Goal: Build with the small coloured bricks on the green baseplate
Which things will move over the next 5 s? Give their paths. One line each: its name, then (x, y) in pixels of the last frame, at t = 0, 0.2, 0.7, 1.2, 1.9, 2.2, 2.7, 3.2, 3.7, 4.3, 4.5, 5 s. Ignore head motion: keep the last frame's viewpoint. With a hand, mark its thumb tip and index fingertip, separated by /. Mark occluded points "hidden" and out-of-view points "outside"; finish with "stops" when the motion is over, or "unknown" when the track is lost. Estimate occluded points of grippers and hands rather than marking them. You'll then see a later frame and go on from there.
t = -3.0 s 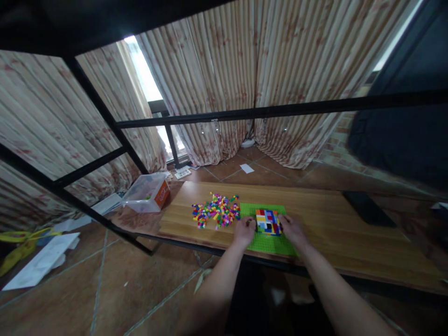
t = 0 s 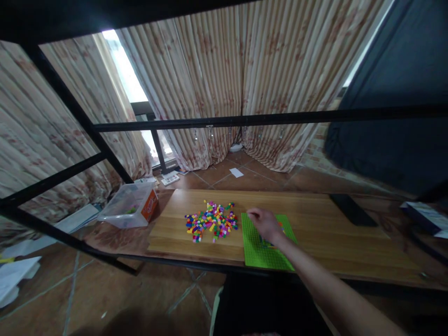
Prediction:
small brick: hidden hidden hidden hidden hidden hidden (224, 204) (237, 209) (292, 244) (277, 234) stops
right hand: (251, 214)/(246, 215) (228, 206)/(224, 207) (220, 207)/(218, 207) (223, 204)/(219, 207) (225, 211)/(222, 211) (223, 209)/(222, 211) (225, 200)/(223, 205) (236, 210)/(234, 214) (293, 241)/(291, 245) (278, 233)/(276, 237) (278, 233)/(276, 236) (280, 236)/(276, 240)

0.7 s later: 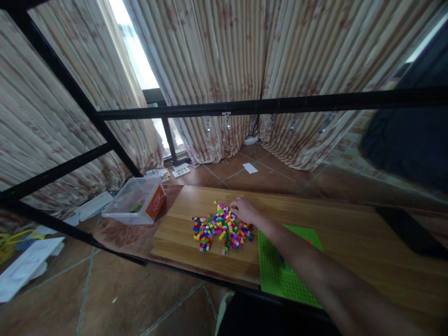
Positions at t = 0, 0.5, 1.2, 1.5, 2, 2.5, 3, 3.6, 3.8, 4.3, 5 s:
small brick: hidden hidden hidden hidden (237, 207) (255, 219) (330, 275) (304, 255) stops
right hand: (232, 210)/(229, 210) (235, 207)/(231, 210) (238, 215)/(234, 215) (235, 213)/(235, 215) (239, 204)/(236, 209) (255, 222)/(251, 225) (333, 274)/(326, 274) (307, 254)/(303, 258) (307, 254)/(302, 255) (308, 259)/(303, 261) (307, 254)/(306, 252)

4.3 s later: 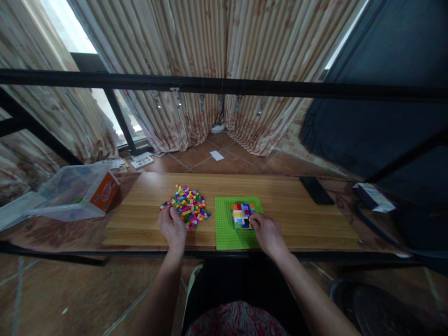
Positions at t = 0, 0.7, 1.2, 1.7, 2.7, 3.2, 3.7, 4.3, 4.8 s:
small brick: hidden hidden hidden hidden hidden hidden (186, 229) (186, 227) (188, 240)
left hand: (172, 210)/(175, 207) (173, 209)/(176, 207) (173, 210)/(175, 207) (172, 210)/(174, 206) (158, 216)/(163, 211) (159, 216)/(164, 210) (159, 216)/(164, 211) (167, 230)/(166, 224) (187, 236)/(189, 250)
right hand: (251, 220)/(248, 223) (250, 217)/(250, 216) (249, 216)/(252, 214) (250, 215)/(253, 214) (183, 235)/(181, 234) (188, 231)/(186, 232) (187, 230)/(187, 231) (187, 230)/(185, 232) (188, 242)/(187, 249)

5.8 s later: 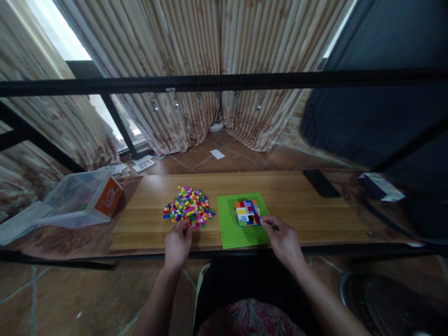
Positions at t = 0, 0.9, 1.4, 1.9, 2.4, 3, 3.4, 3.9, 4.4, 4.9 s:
small brick: hidden hidden hidden hidden hidden hidden hidden (203, 222) (204, 223) (234, 236)
left hand: (191, 226)/(190, 224) (193, 226)/(188, 221) (192, 226)/(189, 221) (191, 226)/(188, 222) (169, 224)/(171, 222) stops
right hand: (263, 222)/(260, 222) (254, 215)/(255, 214) (253, 215)/(257, 215) (269, 211)/(269, 213) (235, 228)/(231, 228) (206, 222)/(204, 224) (204, 223)/(200, 224) (205, 226)/(203, 227) (204, 228)/(204, 230) (237, 237)/(231, 237)

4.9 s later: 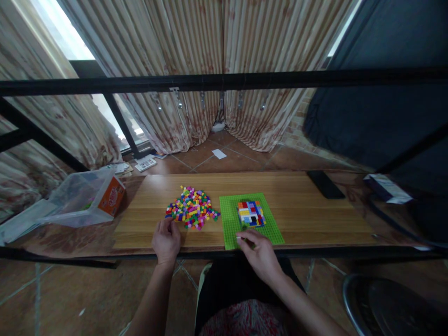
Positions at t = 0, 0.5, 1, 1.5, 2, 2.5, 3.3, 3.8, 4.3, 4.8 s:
small brick: (237, 237) (257, 218) (259, 218) (258, 216) (257, 216) hidden hidden hidden hidden hidden
right hand: (240, 238)/(234, 237) (259, 219)/(257, 220) (260, 219)/(259, 217) (258, 218)/(258, 216) (257, 216)/(259, 216) (257, 219)/(256, 221) (205, 231)/(202, 234) (199, 212)/(195, 213) (183, 212)/(176, 217) (184, 214)/(184, 216)

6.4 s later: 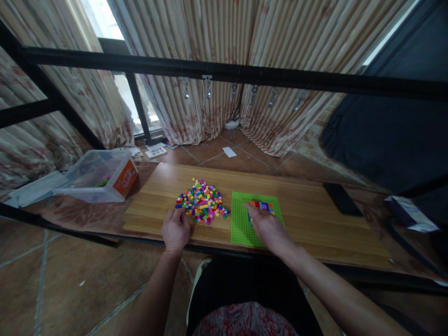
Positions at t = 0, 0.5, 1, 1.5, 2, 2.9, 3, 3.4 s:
small yellow brick: (248, 206) (253, 210) (253, 211) (255, 208) stops
left hand: (183, 214)/(186, 211) (183, 214)/(186, 211) (183, 214)/(186, 211) (183, 214)/(185, 211) (181, 213)/(183, 211) (255, 232)/(254, 215) (254, 233)/(253, 214) (239, 238)/(243, 226)
right hand: (259, 223)/(244, 206) (258, 220)/(250, 205) (255, 219)/(252, 213) (255, 218)/(255, 212) (268, 213)/(267, 211) (274, 215)/(269, 205) (274, 214)/(269, 205) (283, 217)/(279, 210)

